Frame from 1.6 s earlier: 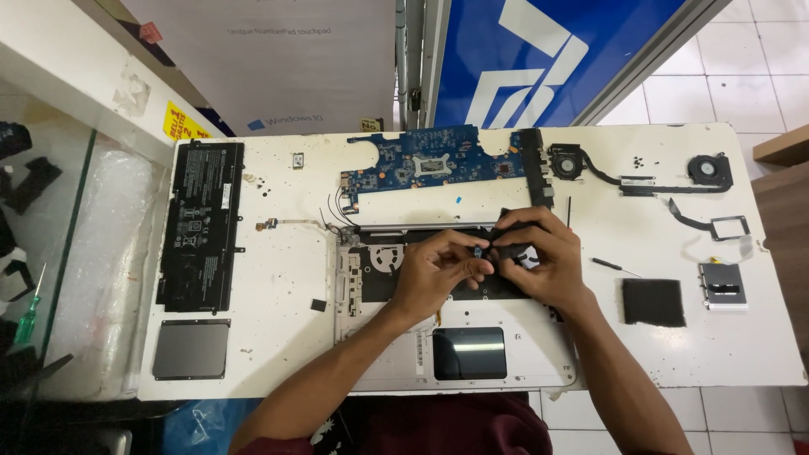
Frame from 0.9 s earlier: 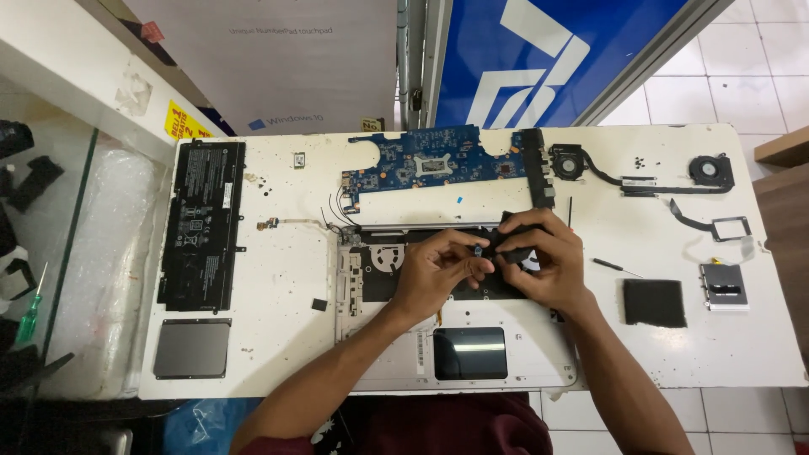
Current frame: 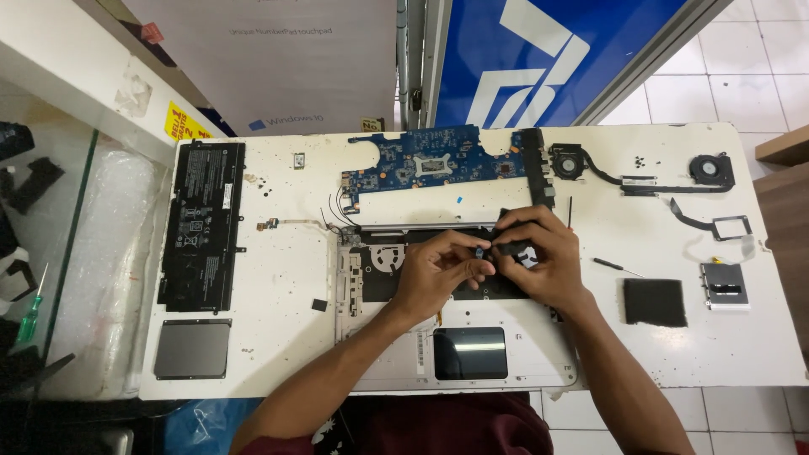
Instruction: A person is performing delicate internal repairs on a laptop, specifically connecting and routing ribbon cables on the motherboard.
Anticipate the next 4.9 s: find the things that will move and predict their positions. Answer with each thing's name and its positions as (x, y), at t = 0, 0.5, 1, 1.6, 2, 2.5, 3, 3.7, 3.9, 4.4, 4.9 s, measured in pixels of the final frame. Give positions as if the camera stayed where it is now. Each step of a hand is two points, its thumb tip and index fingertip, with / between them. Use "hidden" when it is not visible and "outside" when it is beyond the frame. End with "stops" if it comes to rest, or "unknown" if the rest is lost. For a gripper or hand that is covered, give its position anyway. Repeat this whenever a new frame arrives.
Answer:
left hand: (489, 265)/(488, 243) (490, 262)/(489, 240) (488, 261)/(486, 240) (489, 265)/(487, 243) (488, 260)/(487, 241) (488, 262)/(484, 245) (491, 265)/(487, 242) (487, 258)/(486, 245) (488, 257)/(486, 247) (488, 260)/(483, 251) (484, 260)/(474, 252)

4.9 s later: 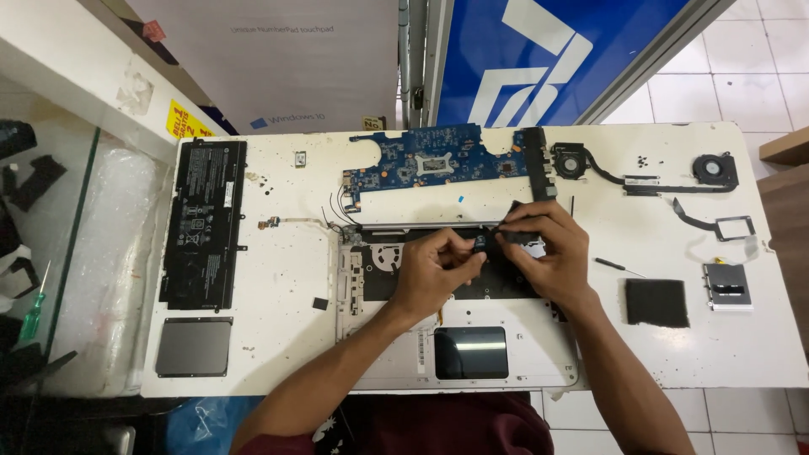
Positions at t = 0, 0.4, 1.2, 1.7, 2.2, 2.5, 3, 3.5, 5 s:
black cleaning cloth: (520, 235) (520, 237) (515, 239) (504, 245) (510, 235) (507, 242) (520, 238) (507, 250) (507, 242)
right hand: (499, 231)/(502, 226) (498, 233)/(503, 231) (497, 235)/(502, 228) (488, 238)/(486, 235) (500, 229)/(500, 227) (494, 236)/(494, 234) (507, 232)/(506, 229) (495, 246)/(495, 245) (490, 241)/(492, 234)

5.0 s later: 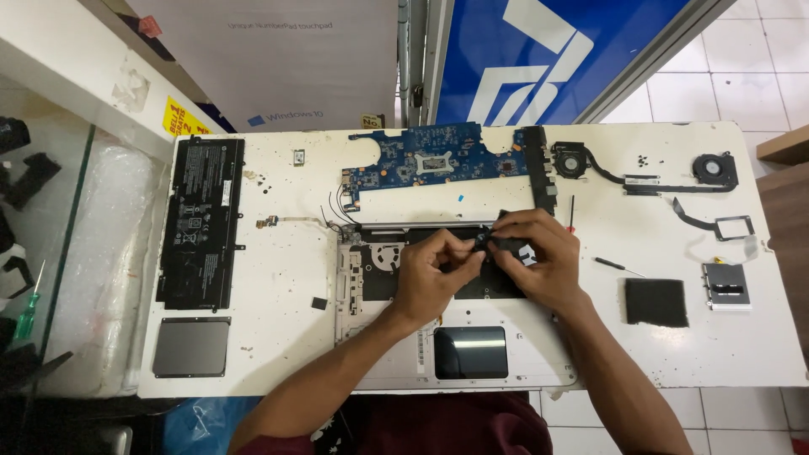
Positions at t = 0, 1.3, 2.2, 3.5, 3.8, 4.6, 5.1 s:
right hand: (491, 241)/(494, 234) (488, 243)/(494, 240) (503, 232)/(509, 230) (498, 233)/(506, 232) (493, 236)/(498, 236) (506, 232)/(508, 233) (491, 240)/(493, 241)

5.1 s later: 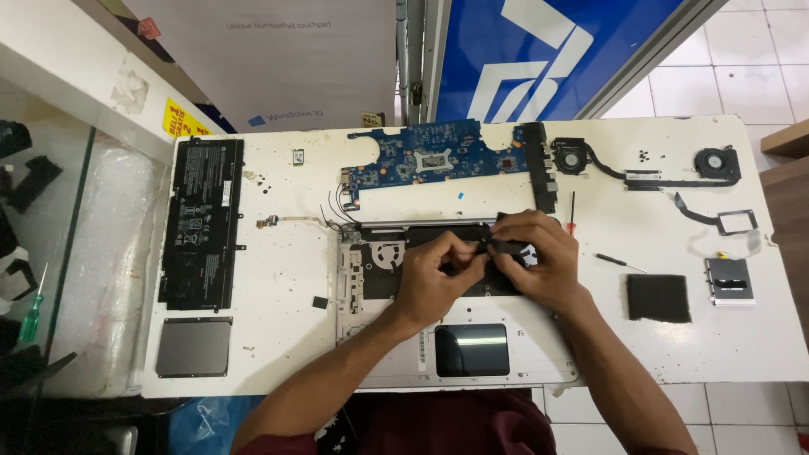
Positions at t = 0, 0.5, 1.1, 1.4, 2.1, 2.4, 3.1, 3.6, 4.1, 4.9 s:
black cleaning cloth: (508, 243) (526, 233) (509, 241) (513, 240) (513, 240) (513, 239) (510, 241) (517, 233) (519, 235) (512, 236)
right hand: (489, 238)/(492, 238) (509, 224)/(512, 225) (491, 238)/(490, 235) (496, 240)/(494, 237) (497, 238)/(494, 236) (496, 239)/(494, 236) (492, 240)/(492, 236) (502, 229)/(499, 224) (502, 235)/(500, 230) (495, 239)/(495, 233)

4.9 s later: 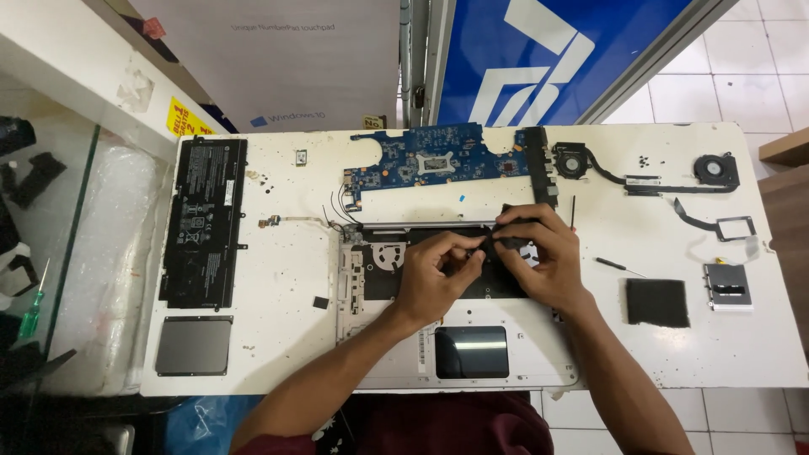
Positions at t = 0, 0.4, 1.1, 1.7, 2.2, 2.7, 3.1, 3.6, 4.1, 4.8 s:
right hand: (496, 241)/(496, 235) (498, 235)/(497, 230) (501, 233)/(502, 232) (490, 239)/(497, 241) (501, 239)/(511, 244) (498, 240)/(502, 246) (503, 239)/(507, 244) (496, 239)/(500, 242) (500, 244)/(507, 249) (492, 244)/(502, 243)

